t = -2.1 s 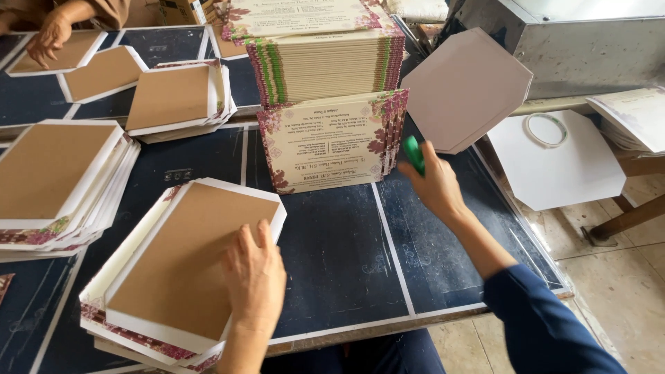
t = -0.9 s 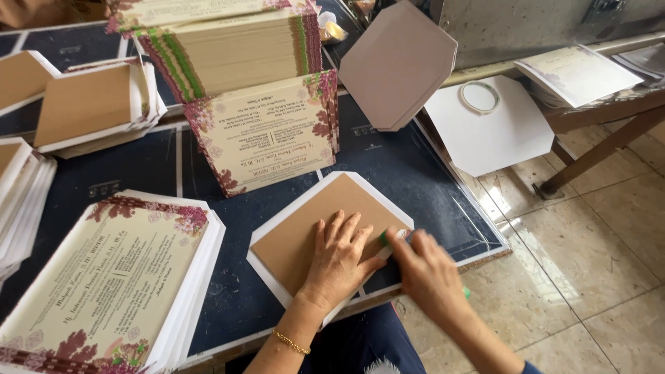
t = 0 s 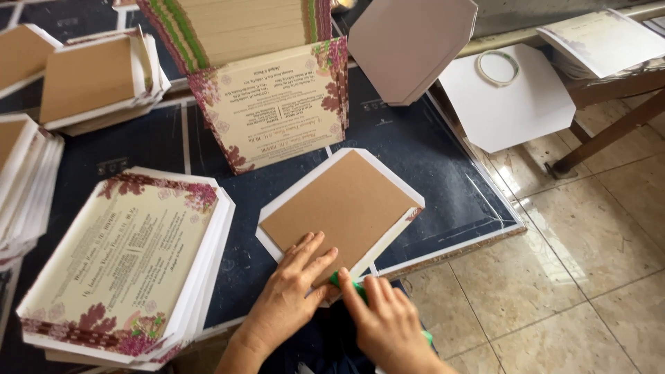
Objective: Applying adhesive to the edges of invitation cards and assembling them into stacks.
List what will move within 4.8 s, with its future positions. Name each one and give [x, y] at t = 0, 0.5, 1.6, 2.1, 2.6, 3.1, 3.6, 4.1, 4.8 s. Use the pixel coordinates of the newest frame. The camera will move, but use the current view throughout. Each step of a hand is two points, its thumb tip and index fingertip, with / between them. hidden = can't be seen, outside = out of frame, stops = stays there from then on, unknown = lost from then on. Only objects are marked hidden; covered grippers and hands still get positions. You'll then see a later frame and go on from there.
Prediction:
green plastic folding tool: [355, 289] [306, 311] [439, 230] [426, 218] [385, 280] [337, 292] [450, 282] [447, 229] [410, 207]
floral invitation card with brown backing: [341, 220] [341, 221] [345, 227] [338, 218] [339, 215] [338, 216] [369, 246] [363, 233] [338, 212]
left hand: [332, 285]/[338, 250] [299, 224]/[315, 214] [402, 277]/[387, 234] [398, 253]/[381, 211] [372, 279]/[362, 233] [317, 227]/[342, 213] [380, 337]/[365, 260] [389, 302]/[366, 264] [352, 274]/[345, 223]
right hand: [364, 306]/[342, 271] [317, 321]/[310, 294] [433, 245]/[432, 228] [443, 229]/[427, 200] [400, 293]/[373, 260] [347, 309]/[338, 277] [452, 288]/[443, 260] [436, 255]/[449, 238] [411, 216]/[401, 195]

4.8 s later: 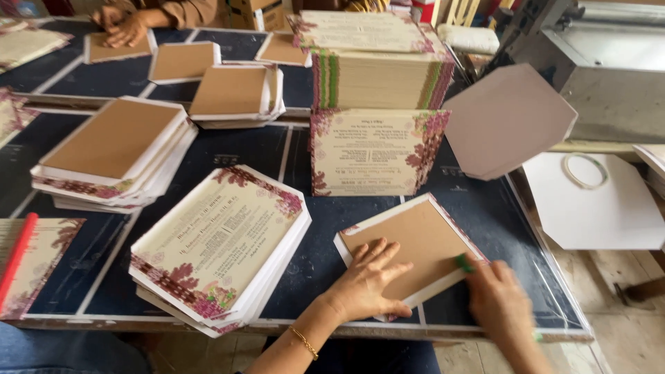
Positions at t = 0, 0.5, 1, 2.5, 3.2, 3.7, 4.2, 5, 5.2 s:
green plastic folding tool: [474, 271] [422, 291] [437, 354] [451, 299] [424, 304] [408, 310] [391, 315] [457, 243] [475, 183]
floral invitation card with brown backing: [409, 252] [413, 251] [425, 273] [417, 239] [413, 245] [391, 266] [347, 254] [372, 252] [390, 176]
left hand: [410, 313]/[411, 265] [375, 269]/[407, 263] [385, 273]/[381, 253] [439, 297]/[435, 259] [400, 280]/[415, 274] [418, 322]/[421, 316] [314, 278]/[288, 238] [331, 274]/[328, 232] [323, 234]/[327, 204]
right hand: [472, 280]/[466, 258] [437, 309]/[425, 273] [438, 351]/[441, 330] [452, 310]/[449, 281] [441, 324]/[432, 284] unknown

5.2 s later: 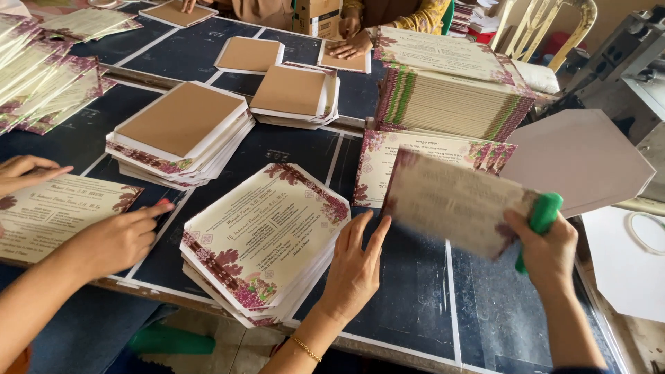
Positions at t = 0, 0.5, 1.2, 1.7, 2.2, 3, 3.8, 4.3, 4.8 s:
green plastic folding tool: [539, 226] [490, 191] [551, 318] [550, 318] [551, 318] [560, 315] [503, 326] [496, 326] [420, 346]
floral invitation card with brown backing: [457, 205] [432, 175] stops
floral invitation card with brown backing: [265, 235] [265, 235] [270, 232] [267, 227] [261, 217] [429, 305] [430, 287] stops
left hand: [375, 250]/[388, 221] [335, 287]/[351, 258] [301, 262]/[306, 248] [282, 268]/[299, 243] [262, 240]/[284, 219] outside/[454, 330] [472, 339]/[469, 297] [418, 357]/[429, 312] [396, 297]/[421, 297]
right hand: [506, 217]/[514, 217] [465, 189]/[490, 203] [542, 319]/[555, 319] [543, 318]/[556, 321] [541, 317]/[556, 319] [557, 322]/[559, 305] [509, 336]/[508, 314] [500, 351]/[495, 316] [442, 356]/[434, 327]

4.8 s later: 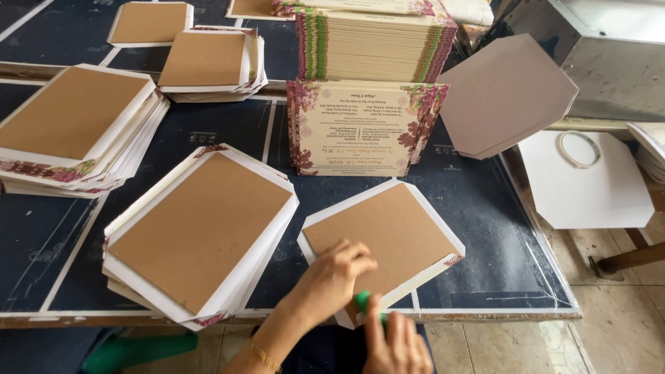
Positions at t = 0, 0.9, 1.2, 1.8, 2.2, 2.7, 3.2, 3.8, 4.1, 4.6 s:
green plastic folding tool: [371, 310] [491, 312] [497, 277] [469, 307] [440, 322] [392, 329] [499, 350] [526, 269] [481, 286] [506, 265]
floral invitation card with brown backing: [380, 247] [412, 257] [414, 257] [412, 245] [411, 245] [410, 247] [423, 278] [419, 257] [418, 245] [421, 245]
left hand: [346, 264]/[372, 259] [431, 334]/[426, 324] [445, 337]/[444, 282] [460, 306]/[444, 259] [420, 314]/[426, 275] [394, 257]/[413, 246] [417, 336]/[423, 291] [466, 310]/[453, 254] [461, 286]/[448, 235] [428, 307]/[433, 262]
right hand: [393, 314]/[383, 287] [476, 322]/[469, 296] [483, 289]/[493, 276] [472, 318]/[463, 284] [458, 332]/[441, 294] [400, 344]/[406, 315] [493, 352]/[495, 325] [507, 278]/[518, 262] [490, 286]/[481, 266] [498, 273]/[500, 253]

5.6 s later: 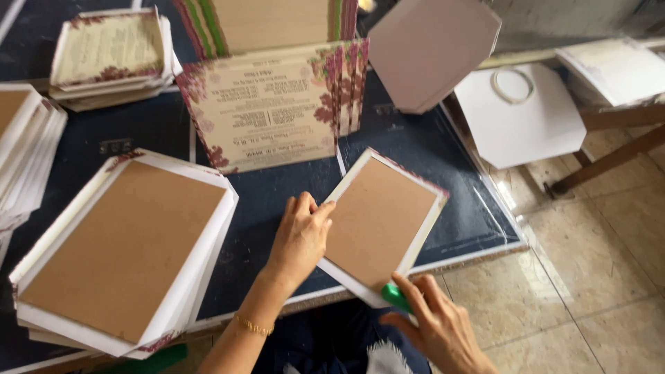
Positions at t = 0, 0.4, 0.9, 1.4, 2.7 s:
green plastic folding tool: [400, 299] [448, 283] [475, 222] [418, 260] hidden
floral invitation card with brown backing: [378, 223] [378, 232] [371, 218] [368, 210] [410, 203]
left hand: [327, 226]/[335, 207] [388, 290]/[391, 284] [416, 278]/[399, 223] [399, 269]/[394, 224] [385, 290]/[387, 266]
right hand: [381, 319]/[391, 282] [435, 293]/[433, 272] [461, 237]/[462, 221] [433, 269]/[423, 242] [389, 367]/[377, 355]

